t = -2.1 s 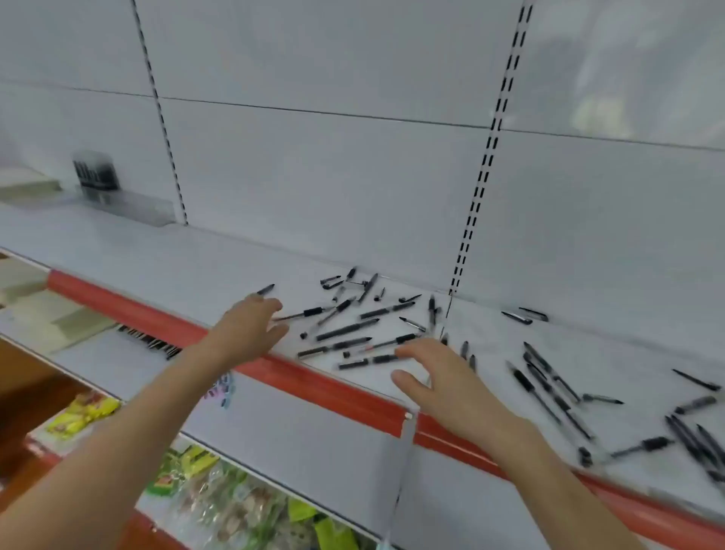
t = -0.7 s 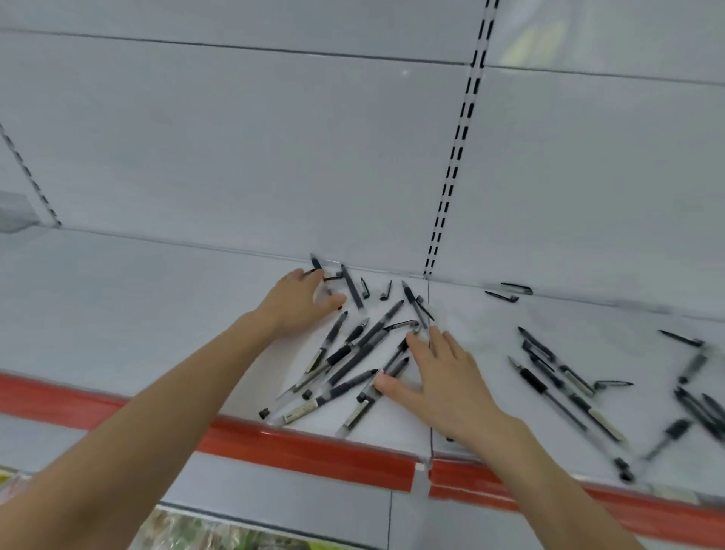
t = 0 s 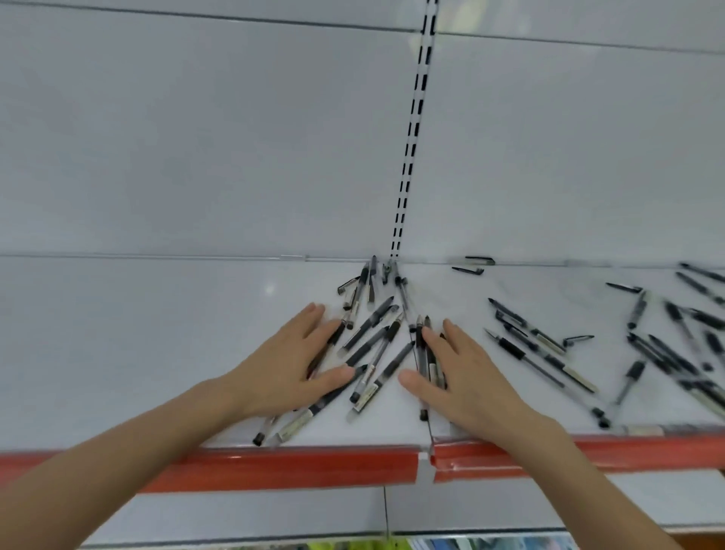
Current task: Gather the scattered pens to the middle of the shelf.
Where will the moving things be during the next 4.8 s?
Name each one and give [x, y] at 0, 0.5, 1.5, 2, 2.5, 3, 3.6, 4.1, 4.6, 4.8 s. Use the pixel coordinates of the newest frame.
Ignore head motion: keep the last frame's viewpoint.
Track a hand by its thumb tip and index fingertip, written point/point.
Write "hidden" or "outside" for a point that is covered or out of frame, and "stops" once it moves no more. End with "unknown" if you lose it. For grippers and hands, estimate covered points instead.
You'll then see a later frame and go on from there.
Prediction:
bunch of black pens and caps: [368, 352] [413, 337] [434, 320] [433, 318] [459, 324] [487, 333] [544, 332] [592, 346] [592, 340] [584, 335]
left hand: [351, 373]/[342, 311] [408, 324]/[399, 297] [358, 269]/[333, 259] [404, 294]/[384, 260] [459, 330]/[437, 278] [508, 332]/[468, 279] [567, 341]/[511, 289] [603, 372]/[539, 308] [609, 362]/[542, 298] [616, 362]/[550, 299]
right hand: [398, 370]/[419, 319] [429, 340]/[450, 302] [415, 339]/[442, 293] [430, 337]/[452, 294] [510, 349]/[540, 315] [591, 344]/[642, 330] [634, 370]/[639, 327] [688, 425]/[629, 343] [669, 417]/[624, 340] [623, 362]/[616, 309]

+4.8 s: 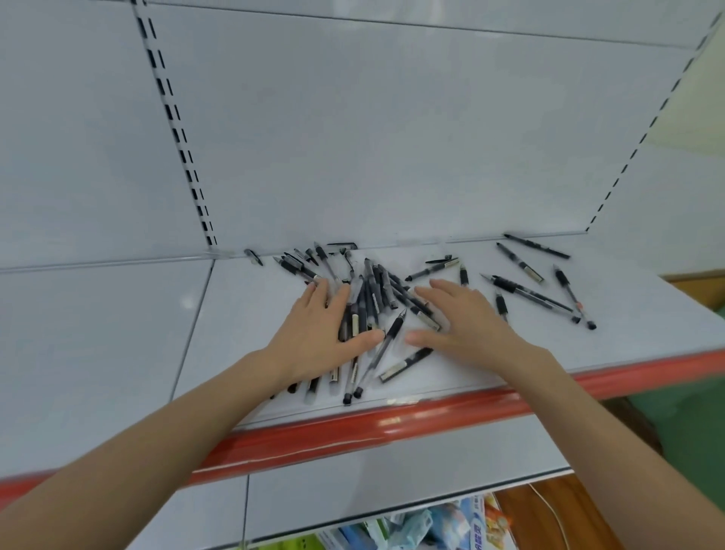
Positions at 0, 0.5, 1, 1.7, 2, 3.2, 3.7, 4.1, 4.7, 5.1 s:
bunch of black pens and caps: [362, 312] [378, 314] [405, 303] [417, 306] [415, 304] [400, 299] [396, 303] [397, 303] [391, 307] [398, 307]
left hand: [383, 334]/[350, 279] [405, 319]/[368, 274] [436, 312]/[386, 266] [433, 300]/[386, 265] [407, 286]/[369, 256] [257, 248]/[238, 256] [337, 263]/[318, 262] [327, 278]/[306, 279] [365, 284]/[342, 257] [383, 273]/[351, 246]
right hand: [400, 334]/[411, 283] [412, 313]/[419, 287] [495, 291]/[504, 284] [491, 282]/[487, 291] [442, 288]/[444, 268] [397, 297]/[421, 265] [389, 297]/[414, 263] [397, 289]/[425, 257] [395, 275]/[417, 254] [419, 261]/[437, 249]

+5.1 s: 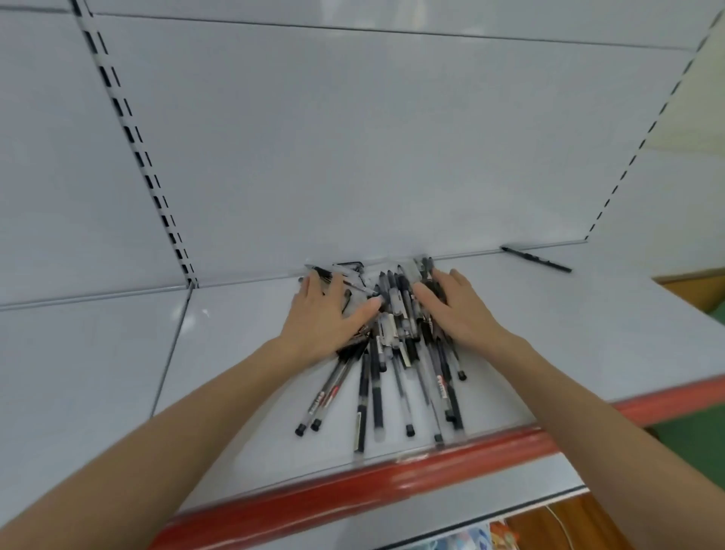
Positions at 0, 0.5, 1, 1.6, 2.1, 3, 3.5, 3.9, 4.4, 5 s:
bunch of black pens and caps: [394, 335] [403, 340] [419, 334] [429, 326] [429, 327] [431, 308] [431, 308] [424, 311] [424, 308] [411, 314]
slim black pen: [536, 259] [536, 259] [500, 312] hidden hidden hidden hidden hidden hidden hidden
left hand: [377, 301]/[341, 270] [428, 291]/[394, 266] [438, 286]/[399, 267] [423, 293]/[397, 280] [440, 351]/[375, 303] [456, 402]/[396, 304] [433, 334]/[371, 288] [410, 308]/[374, 287] [406, 287]/[378, 272] [358, 264]/[332, 275]
right hand: [415, 285]/[432, 268] [482, 263]/[488, 249] [492, 276]/[494, 291] [444, 293]/[434, 286] [461, 358]/[446, 287] [485, 401]/[442, 303] [481, 352]/[439, 288] [476, 319]/[449, 286] [453, 281]/[447, 262] [440, 258]/[440, 259]

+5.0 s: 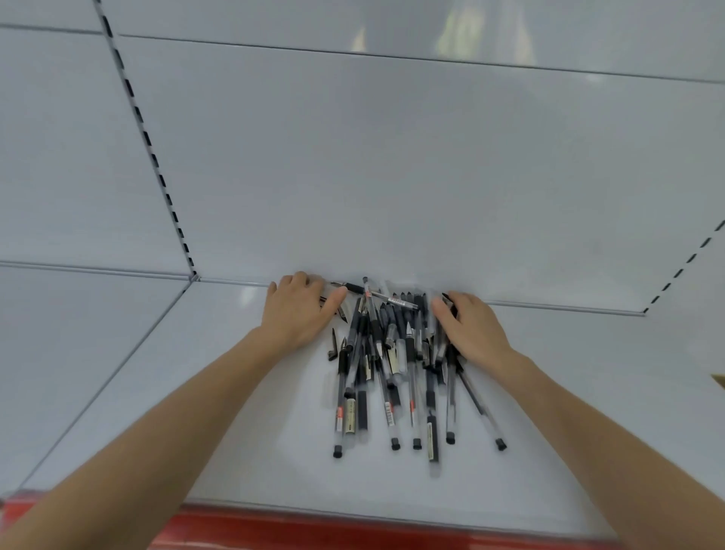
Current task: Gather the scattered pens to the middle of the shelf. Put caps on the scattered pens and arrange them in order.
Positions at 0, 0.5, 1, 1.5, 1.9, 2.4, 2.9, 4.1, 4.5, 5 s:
bunch of black pens and caps: [391, 352] [391, 349] [392, 346] [396, 347] [409, 351] [416, 361] [429, 362] [441, 343] [430, 349] [430, 349]
left hand: [341, 288]/[322, 293] [344, 294]/[332, 297] [339, 291]/[326, 295] [357, 289]/[345, 289] [379, 290]/[371, 298] [403, 321]/[384, 303] [415, 323]/[408, 299] [431, 411]/[421, 338] [416, 370]/[404, 329] [341, 316]/[342, 316]
right hand: [434, 298]/[443, 298] [434, 297]/[436, 308] [436, 295]/[441, 304] [440, 291]/[444, 289] [441, 291]/[435, 297] [439, 322]/[446, 321] [450, 315]/[457, 297] [447, 429]/[427, 338] [449, 400]/[436, 337] [411, 316]/[414, 325]

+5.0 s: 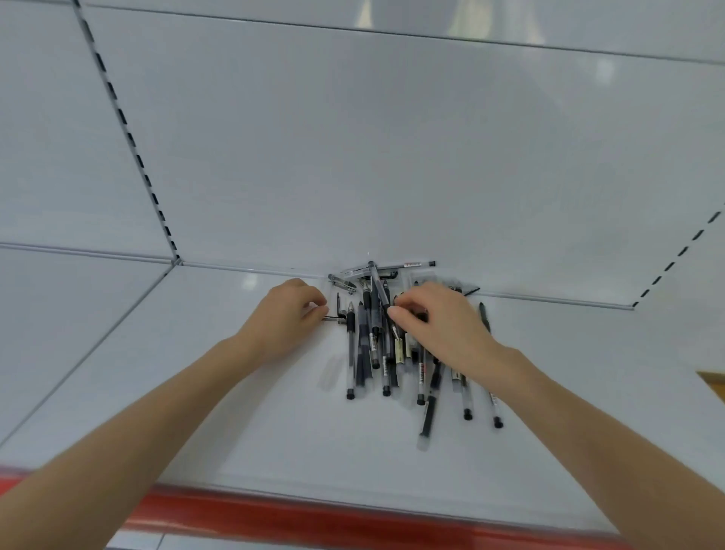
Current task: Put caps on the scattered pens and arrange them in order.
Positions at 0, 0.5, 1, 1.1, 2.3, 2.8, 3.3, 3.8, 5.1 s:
clear pen with black grip: [393, 323] [378, 294] [393, 251] [408, 243] [414, 283] [340, 330] [177, 386] [179, 375] [179, 375]
clear pen cap with black clip: [332, 319] [334, 320] [340, 303] [348, 294] [388, 262] [321, 264] [232, 316] [225, 325] [225, 325]
clear pen with black grip: hidden hidden hidden hidden hidden hidden [350, 353] [346, 353] [391, 300]
clear pen cap with black clip: [338, 304] [338, 304] [338, 304] [338, 304] [338, 304] [338, 304] [338, 304] [337, 305] [338, 268]
left hand: [321, 304]/[323, 304] [337, 318]/[335, 319] [335, 286]/[351, 272] [341, 280]/[361, 261] [377, 252]/[381, 244] [317, 249]/[325, 240] [243, 314]/[246, 307] [324, 304]/[331, 301] [321, 260]/[332, 256]
right hand: [388, 304]/[393, 314] [386, 303]/[394, 309] [399, 265]/[398, 257] [417, 254]/[406, 242] [404, 292]/[404, 311] [379, 284]/[373, 301] [357, 299]/[376, 297] [339, 318]/[348, 330] [403, 314]/[401, 325]

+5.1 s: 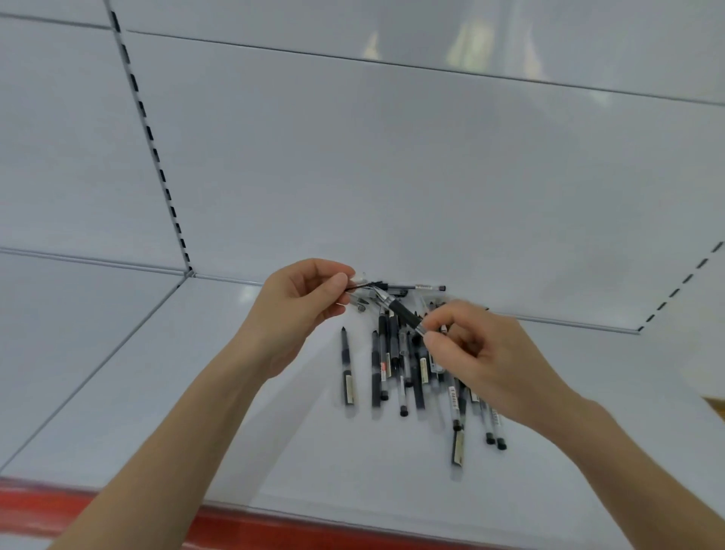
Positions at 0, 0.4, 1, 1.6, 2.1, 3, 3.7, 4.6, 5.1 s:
clear pen with black grip: [412, 321] [417, 326] [400, 318] [259, 401] [210, 448] hidden hidden hidden hidden
clear pen cap with black clip: [359, 287] [361, 290] [374, 287] [280, 329] hidden hidden hidden hidden hidden
dark gray pen with label: [347, 366] [347, 366] [347, 366] [347, 366] [359, 364] [437, 328] [412, 318] [295, 423] [276, 426]
frosted pen cap: [342, 388] [342, 388] [342, 388] [342, 388] [342, 388] [364, 289] [383, 282] [307, 364] hidden
dark gray pen: [376, 369] [376, 369] [376, 369] [376, 369] [376, 369] [376, 369] [376, 369] [376, 369] [363, 378]
left hand: [343, 278]/[354, 276] [344, 278]/[360, 273] [370, 267]/[367, 259] [291, 317]/[293, 323] [306, 350]/[313, 341] [366, 278]/[370, 278] [382, 280]/[383, 260] [321, 342]/[324, 334] [317, 347]/[313, 335]
right hand: [423, 335]/[424, 347] [428, 339]/[426, 350] [400, 329]/[407, 348] [359, 334]/[364, 351] [359, 335]/[361, 350] [431, 335]/[427, 346] [404, 329]/[403, 339] [376, 350]/[388, 360] [368, 362]/[398, 365]

